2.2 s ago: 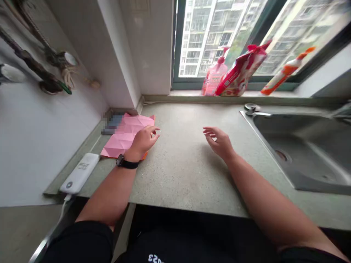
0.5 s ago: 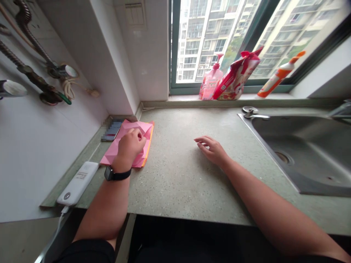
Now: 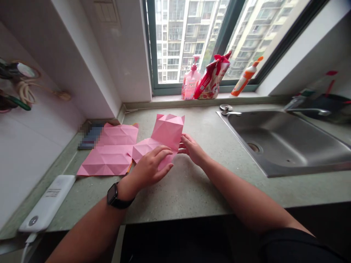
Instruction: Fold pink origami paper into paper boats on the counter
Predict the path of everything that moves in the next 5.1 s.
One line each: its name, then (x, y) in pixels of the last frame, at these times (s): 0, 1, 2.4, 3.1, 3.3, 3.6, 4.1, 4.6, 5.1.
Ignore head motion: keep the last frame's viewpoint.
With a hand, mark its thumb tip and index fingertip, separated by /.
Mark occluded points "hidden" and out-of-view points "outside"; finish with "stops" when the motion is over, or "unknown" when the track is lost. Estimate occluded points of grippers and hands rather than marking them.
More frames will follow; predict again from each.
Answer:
pink creased origami sheet: (163, 140) (176, 153) (171, 148) (171, 148) (171, 148) (171, 148) (164, 143) (169, 141) (169, 147)
left hand: (170, 163)/(173, 157) (179, 179)/(185, 169) (181, 176)/(184, 164) (177, 176)/(180, 161) (173, 180)/(176, 166) (171, 171)/(173, 168) (161, 155)/(165, 147) (154, 145)/(152, 143) (149, 142)/(149, 144)
right hand: (179, 137)/(176, 136) (178, 149)/(174, 146) (174, 142)/(171, 134) (181, 143)/(176, 139) (181, 152)/(176, 151) (180, 152)/(175, 150) (182, 160)/(173, 146) (192, 141)/(187, 138) (189, 143)/(186, 138)

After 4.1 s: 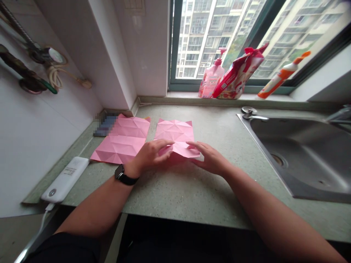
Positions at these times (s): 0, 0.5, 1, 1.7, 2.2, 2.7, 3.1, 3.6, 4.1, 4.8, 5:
left hand: (171, 152)/(176, 144) (165, 140)/(163, 138) (160, 137)/(159, 139) (168, 148)/(172, 138) (174, 156)/(172, 143) (174, 155)/(178, 147) (178, 164)/(182, 158) (177, 164)/(184, 155) (180, 164)/(184, 154) (175, 163)/(178, 160) (170, 164)/(170, 164)
right hand: (191, 160)/(184, 145) (206, 142)/(201, 138) (202, 143)/(199, 138) (186, 155)/(182, 146) (189, 150)/(185, 146) (185, 161)/(179, 155) (186, 160)/(180, 156) (194, 151)/(189, 150) (203, 142)/(198, 138) (189, 155)/(183, 152) (189, 155)/(183, 152)

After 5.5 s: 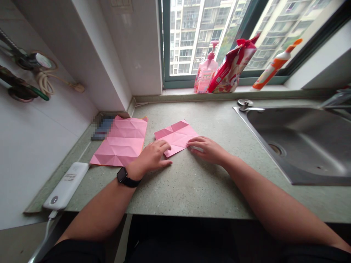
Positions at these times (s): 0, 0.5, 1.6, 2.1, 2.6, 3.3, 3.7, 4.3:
pink creased origami sheet: (175, 138) (177, 138) (184, 143) (179, 140) (183, 141) (187, 145) (187, 147) (184, 147)
left hand: (171, 161)/(170, 154) (167, 153)/(168, 154) (170, 149)/(173, 141) (163, 143)/(165, 144) (167, 145)/(164, 147) (172, 144)/(167, 145) (172, 143)/(168, 141) (172, 144)/(169, 142)
right hand: (191, 150)/(185, 148) (191, 151)/(185, 145) (197, 150)/(189, 150) (197, 148)/(192, 132) (194, 154)/(200, 131) (206, 142)/(203, 143) (199, 135)/(199, 137) (197, 139)/(194, 139)

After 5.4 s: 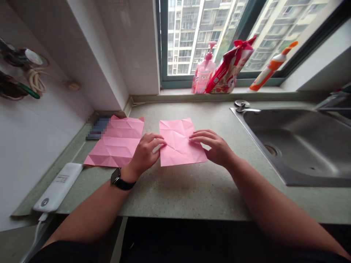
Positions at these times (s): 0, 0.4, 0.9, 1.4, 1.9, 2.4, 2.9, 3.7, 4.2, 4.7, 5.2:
pink creased origami sheet: (180, 142) (179, 146) (180, 144) (177, 143) (172, 140) stops
left hand: (163, 146)/(166, 146) (163, 156)/(169, 156) (166, 149)/(161, 132) (169, 154)/(177, 149) (170, 152)/(173, 147) (171, 154)/(178, 151) (171, 154)/(177, 152) (169, 159)/(171, 158) (167, 158)/(168, 159) (165, 152)/(169, 148) (160, 145)/(158, 140)
right hand: (195, 146)/(188, 145) (193, 152)/(186, 154) (192, 148)/(189, 143) (191, 143)/(190, 126) (181, 158)/(175, 152) (182, 151)/(177, 150) (192, 141)/(188, 140) (182, 151)/(177, 149) (189, 145)/(184, 142) (183, 152)/(177, 144) (184, 153)/(178, 147)

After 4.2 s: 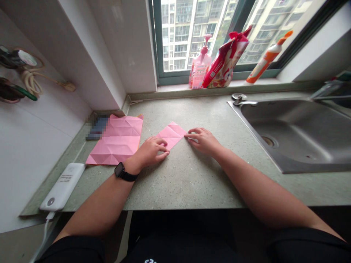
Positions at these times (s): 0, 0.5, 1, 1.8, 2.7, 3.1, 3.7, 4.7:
pink creased origami sheet: (171, 136) (171, 135) (170, 136) (156, 120) (167, 137) (172, 137) stops
left hand: (167, 154)/(168, 155) (165, 148)/(169, 144) (160, 142)/(157, 137) (149, 130)/(147, 129) (170, 152)/(171, 153) (170, 151)/(173, 151) (171, 155)/(176, 153) (173, 158)/(178, 153)
right hand: (188, 140)/(183, 138) (183, 147)/(176, 140) (184, 148)/(177, 143) (187, 141)/(182, 126) (186, 146)/(180, 146) (188, 141)/(184, 139) (185, 143)/(182, 144) (181, 153)/(175, 151)

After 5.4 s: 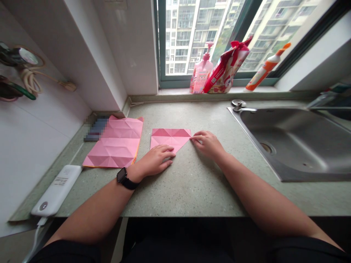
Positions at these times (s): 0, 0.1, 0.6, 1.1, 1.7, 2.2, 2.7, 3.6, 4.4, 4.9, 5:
left hand: (172, 162)/(177, 158) (172, 162)/(176, 158) (171, 162)/(178, 156) (165, 155)/(172, 150) (158, 145)/(160, 145) (167, 154)/(169, 151) (170, 160)/(173, 154) (163, 152)/(165, 151) (166, 153)/(171, 144) (165, 153)/(165, 152) (164, 153)/(166, 149)
right hand: (193, 140)/(189, 141) (194, 139)/(191, 139) (181, 152)/(175, 150) (186, 148)/(181, 149) (185, 154)/(179, 155) (183, 155)/(178, 154) (181, 159)/(175, 154) (180, 160)/(175, 155) (181, 161)/(174, 152) (186, 149)/(181, 148) (185, 152)/(181, 151)

